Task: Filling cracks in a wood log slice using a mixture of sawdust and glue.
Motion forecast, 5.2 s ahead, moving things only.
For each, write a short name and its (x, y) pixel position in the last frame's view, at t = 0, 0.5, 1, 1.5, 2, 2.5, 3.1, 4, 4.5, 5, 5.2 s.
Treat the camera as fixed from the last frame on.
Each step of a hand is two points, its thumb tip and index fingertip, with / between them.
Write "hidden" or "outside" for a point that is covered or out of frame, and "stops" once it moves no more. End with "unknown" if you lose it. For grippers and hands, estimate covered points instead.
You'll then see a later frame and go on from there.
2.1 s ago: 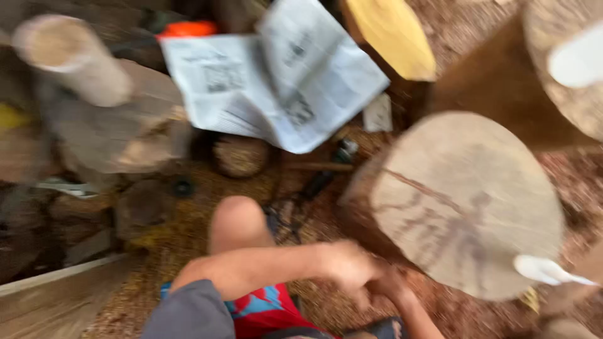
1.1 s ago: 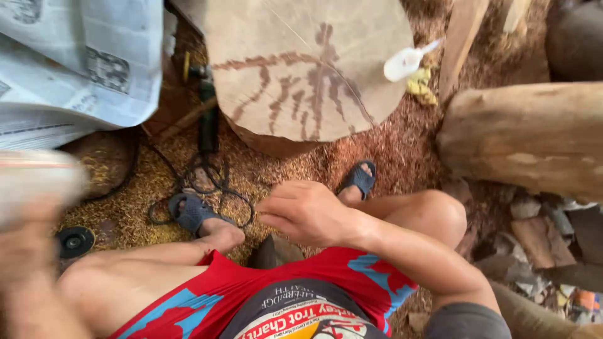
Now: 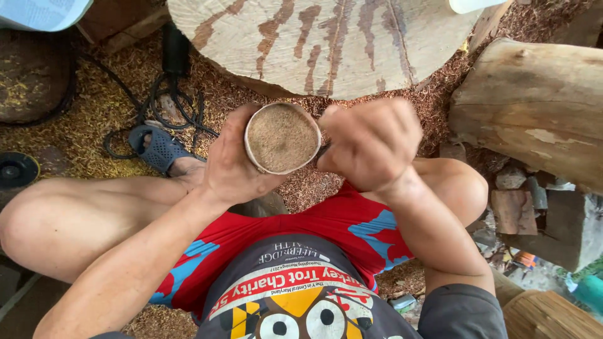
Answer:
paper cup of sawdust: (282, 139) (265, 126) (267, 118) (269, 118) (264, 119) (264, 118) (258, 115) (254, 119) (242, 110) (232, 107) (237, 110)
white glue bottle with long nozzle: (474, 4) (474, 4) (474, 4) (474, 4) (474, 4) hidden hidden hidden (490, 75) (440, 96) (430, 95)
left hand: (290, 167)/(256, 107) (282, 156)/(239, 99) (280, 151)/(241, 93) (281, 154)/(244, 94) (281, 153)/(242, 93) (281, 153)/(237, 91) (277, 151)/(229, 88) (276, 150)/(233, 89) (268, 149)/(212, 83) (267, 149)/(203, 87) (267, 148)/(208, 85)
right hand: (324, 121)/(323, 119) (329, 97)/(337, 96) (320, 98)/(363, 81) (326, 101)/(364, 84) (330, 94)/(370, 77) (336, 90)/(371, 68) (341, 87)/(355, 51) unknown

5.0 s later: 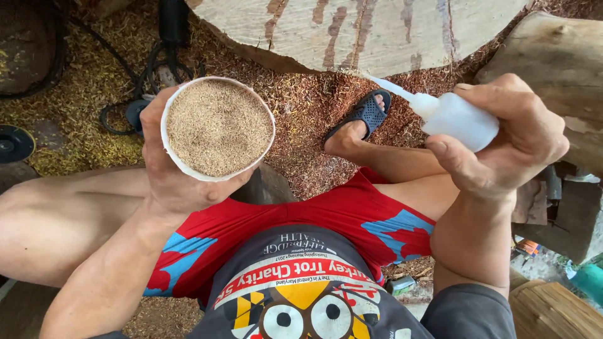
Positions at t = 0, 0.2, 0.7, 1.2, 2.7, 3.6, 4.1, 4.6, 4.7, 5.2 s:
paper cup of sawdust: (218, 128) (223, 131) (223, 131) (223, 132) (233, 130) (248, 141) (271, 145) (277, 147) (278, 146) (282, 150)
white glue bottle with long nozzle: (455, 120) (444, 118) (448, 121) (447, 121) outside (541, 100) (575, 32) (555, 11) outside outside
left hand: (262, 162)/(188, 101) (262, 160)/(192, 100) (261, 159)/(190, 97) (260, 161)/(189, 97) (263, 161)/(208, 100) (275, 169)/(231, 106) (288, 174)/(247, 110) (288, 175)/(244, 106) (288, 173)/(246, 105) (286, 173)/(250, 114)
right hand: (433, 134)/(467, 97) (420, 133)/(457, 98) (424, 133)/(460, 96) (425, 134)/(460, 97) (586, 75)/outside (516, 121)/(528, 91) (563, 64)/(580, 33) (542, 52)/(541, 31) (539, 18)/outside (310, 161)/(308, 142)

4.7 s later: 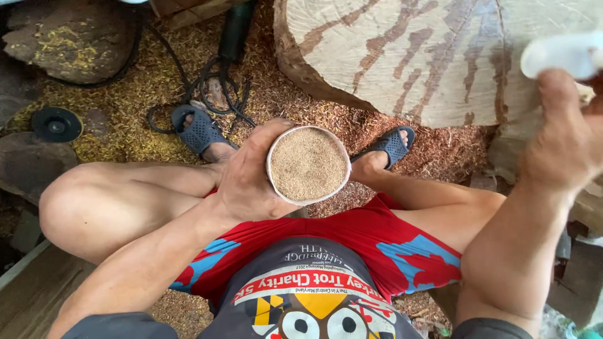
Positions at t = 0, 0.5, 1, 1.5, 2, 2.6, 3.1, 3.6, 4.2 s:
paper cup of sawdust: (308, 166) (310, 170) (301, 158) (304, 158) (292, 151) (264, 139) (264, 148) (265, 144) (252, 144)
left hand: (311, 192)/(287, 126) (308, 192)/(290, 134) (308, 190)/(295, 125) (310, 187)/(282, 126) (306, 180)/(270, 119) (288, 172)/(253, 115) (283, 190)/(276, 136) (293, 176)/(239, 119) (287, 176)/(229, 116)
right hand: (552, 86)/(562, 68) (337, 183)/(339, 166) (317, 179)/(319, 176) (368, 147)/(368, 149) (365, 104)/(369, 92) (322, 134)/(336, 83) (330, 141)/(346, 97) (376, 111)/(374, 96) (350, 123)/(373, 90)

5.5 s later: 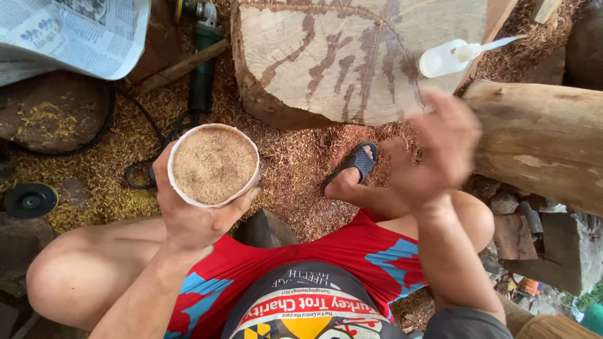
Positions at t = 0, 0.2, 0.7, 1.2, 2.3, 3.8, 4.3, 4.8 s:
paper cup of sawdust: (215, 166) (218, 166) (209, 154) (207, 154) (213, 155) (269, 178) (272, 187) (265, 172)
white glue bottle with long nozzle: (448, 58) (448, 58) (438, 126) (387, 120) (385, 115) (385, 76) stops
left hand: (255, 190)/(189, 144) (256, 189)/(192, 145) (251, 180)/(185, 138) (252, 177)/(182, 138) (257, 178)/(188, 137) (281, 195)/(235, 150) (280, 202)/(242, 159) (271, 196)/(232, 148)
right hand: (385, 138)/(407, 111) (440, 83)/(494, 53) (413, 136)/(466, 96) (376, 134)/(390, 102) (376, 128)/(389, 98) (338, 153)/(350, 137) (278, 194)/(277, 188) (291, 118)/(291, 121)

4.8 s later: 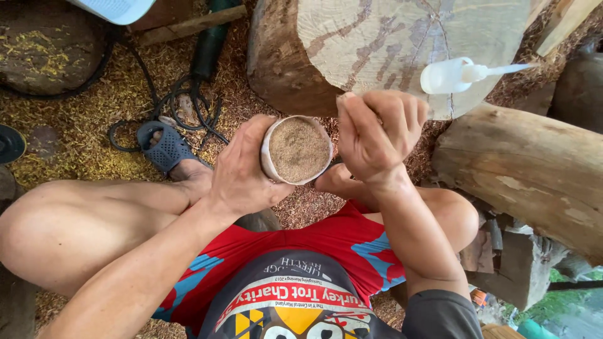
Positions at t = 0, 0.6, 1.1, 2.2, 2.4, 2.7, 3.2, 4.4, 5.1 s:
paper cup of sawdust: (297, 151) (295, 152) (294, 153) (299, 149) (291, 146) (279, 140) (276, 139) (278, 140) (282, 144)
white glue bottle with long nozzle: (450, 76) (450, 76) (450, 76) (472, 63) (461, 126) (412, 153) (405, 143) (395, 142) (487, 54)
left hand: (294, 176)/(272, 118) (297, 178)/(269, 117) (294, 182)/(270, 119) (299, 178)/(275, 113) (298, 172)/(265, 110) (291, 170)/(252, 107) (290, 166)/(250, 106) (293, 166)/(251, 106) (291, 173)/(255, 110)
right hand: (343, 99)/(347, 101) (346, 93)/(372, 85) (338, 97)/(380, 88) (432, 79)/(485, 54) (433, 118)/(483, 102) (374, 151)/(431, 144) (382, 144)/(422, 135) (374, 140)/(411, 128) (473, 64)/(499, 44)

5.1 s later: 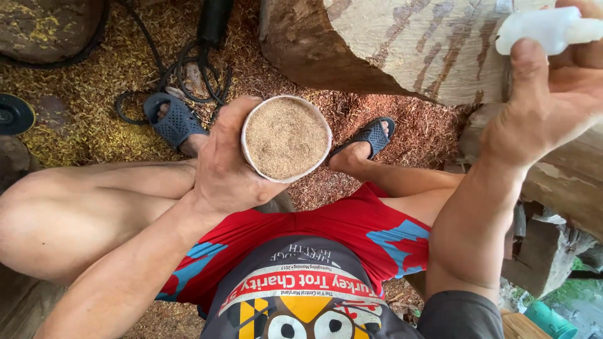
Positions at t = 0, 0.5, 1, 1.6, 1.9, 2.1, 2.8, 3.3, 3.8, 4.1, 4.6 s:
paper cup of sawdust: (286, 139) (293, 165) (293, 161) (290, 156) (287, 155) (290, 157) (290, 154) (276, 150) (273, 150) (283, 154) (284, 153)
white glue bottle with long nozzle: (543, 31) (517, 41) (517, 41) (517, 41) (517, 41) (517, 41) (517, 41) (517, 41) (517, 41) (522, 59) (469, 123)
left hand: (298, 170)/(255, 103) (298, 180)/(264, 123) (293, 185)/(261, 125) (295, 185)/(261, 119) (295, 184)/(260, 118) (295, 186)/(261, 120) (291, 185)/(265, 119) (293, 179)/(256, 113) (291, 176)/(253, 113) (293, 179)/(261, 116) (293, 177)/(263, 115)
right hand: (522, 44)/(560, 16) (324, 177)/(323, 160) (337, 134)/(336, 135) (345, 69)/(394, 63) (344, 67)/(387, 61) (343, 67)/(385, 54) (351, 126)/(403, 66) (326, 150)/(350, 102) (547, 81)/(564, 71) (468, 69)/(527, 29) (442, 141)/(479, 101)

